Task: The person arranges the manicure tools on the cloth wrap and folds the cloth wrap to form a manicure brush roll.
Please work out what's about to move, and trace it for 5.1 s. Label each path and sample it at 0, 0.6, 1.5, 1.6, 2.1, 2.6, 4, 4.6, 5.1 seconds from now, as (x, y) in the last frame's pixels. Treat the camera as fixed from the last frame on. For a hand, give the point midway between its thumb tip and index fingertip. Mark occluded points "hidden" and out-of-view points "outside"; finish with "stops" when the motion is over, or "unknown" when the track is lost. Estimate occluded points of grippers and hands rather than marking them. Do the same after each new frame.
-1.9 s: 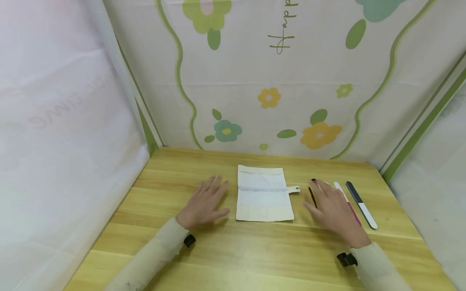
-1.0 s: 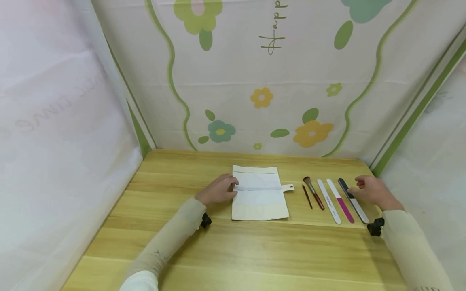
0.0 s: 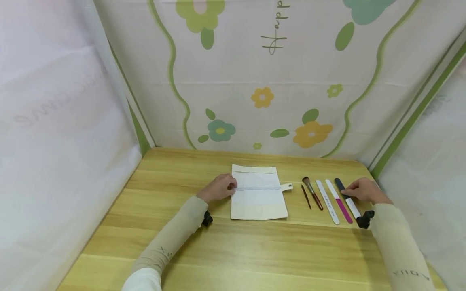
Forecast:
black and white nail file: (348, 199) (321, 179) (246, 154) (244, 157) (240, 168) (237, 182) (238, 187) (239, 187) (239, 192)
left hand: (234, 192) (235, 191) (234, 190) (234, 189) (235, 187) (234, 187) (235, 207) stops
right hand: (348, 194) (319, 172) (247, 147) (246, 149) (241, 162) (237, 176) (240, 175) (237, 170) (239, 174)

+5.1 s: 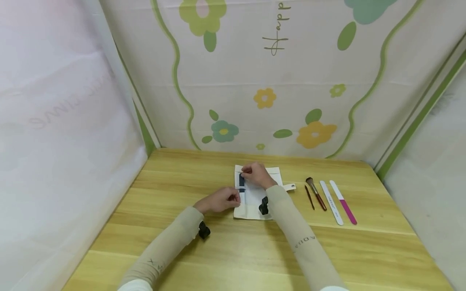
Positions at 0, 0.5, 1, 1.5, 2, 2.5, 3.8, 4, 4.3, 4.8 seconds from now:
white printed nail file: (331, 202) (331, 202) (331, 202) (331, 200) (329, 201) (327, 188) (254, 165) (253, 168) (252, 177) (251, 190)
left hand: (239, 206) (242, 193) (249, 190) stops
right hand: (242, 174) (284, 169) (328, 182) (328, 191) (330, 194) (324, 181) (257, 155) (256, 159) (253, 168) (252, 179)

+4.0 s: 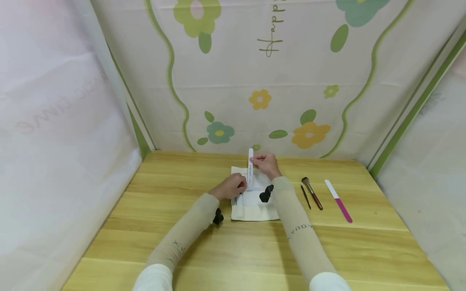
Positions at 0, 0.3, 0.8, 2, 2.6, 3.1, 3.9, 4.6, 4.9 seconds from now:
white printed nail file: (250, 169) (248, 178) (248, 191) (248, 194) stops
pink and white nail file: (339, 200) (339, 200) (339, 200) (339, 200) (339, 200) (338, 201) (338, 201) (331, 187) (307, 174)
left hand: (246, 190) (245, 189) (244, 188) (245, 189) (245, 190) (251, 189) (254, 191) stops
right hand: (252, 160) (250, 168) (248, 180) (247, 174) (253, 174) (303, 177) (335, 193) (332, 183) (307, 167)

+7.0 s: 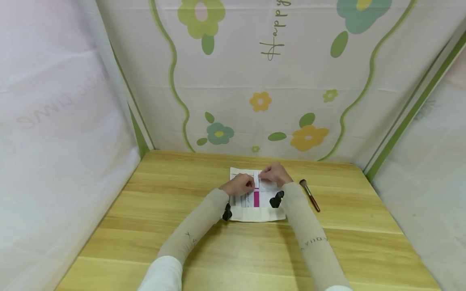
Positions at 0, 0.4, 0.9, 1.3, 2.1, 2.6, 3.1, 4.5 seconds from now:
thin red brush: (303, 198) (303, 198) (303, 198) (304, 200) (306, 202) (301, 189) (279, 174) (263, 182)
right hand: (259, 176) (255, 172) (256, 177) (279, 178) (307, 196) (300, 187) (277, 172) (263, 179)

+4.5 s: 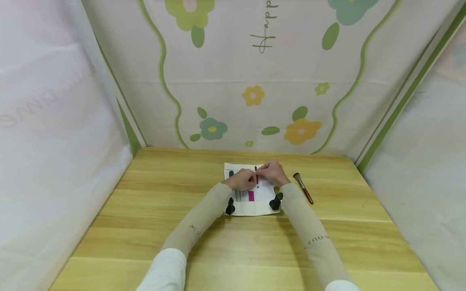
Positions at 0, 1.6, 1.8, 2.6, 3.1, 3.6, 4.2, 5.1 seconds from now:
thin red brush: (257, 177) (260, 190) stops
large fluffy red-handled brush: (303, 188) (303, 188) (303, 188) (305, 188) (297, 175) (268, 164) (260, 169) (261, 180)
right hand: (257, 174) (262, 178) (272, 175) (303, 185) (297, 171) (268, 157) (260, 164) (261, 170)

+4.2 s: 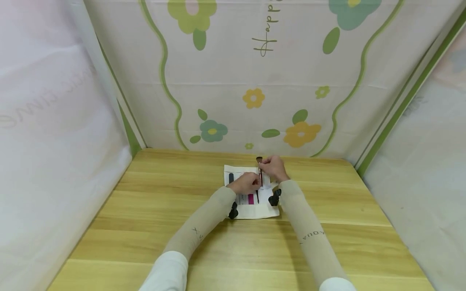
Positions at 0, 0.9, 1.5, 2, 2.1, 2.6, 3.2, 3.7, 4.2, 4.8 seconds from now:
large fluffy red-handled brush: (261, 172) (262, 183) (266, 189) stops
left hand: (258, 188) (258, 190) (257, 189) (255, 189) (248, 185) (220, 168) (223, 172) (217, 176) (216, 199) (223, 222)
right hand: (260, 166) (261, 172) (262, 177) (268, 177) (273, 176) (282, 207) (277, 214) (282, 201) (287, 179) (281, 175)

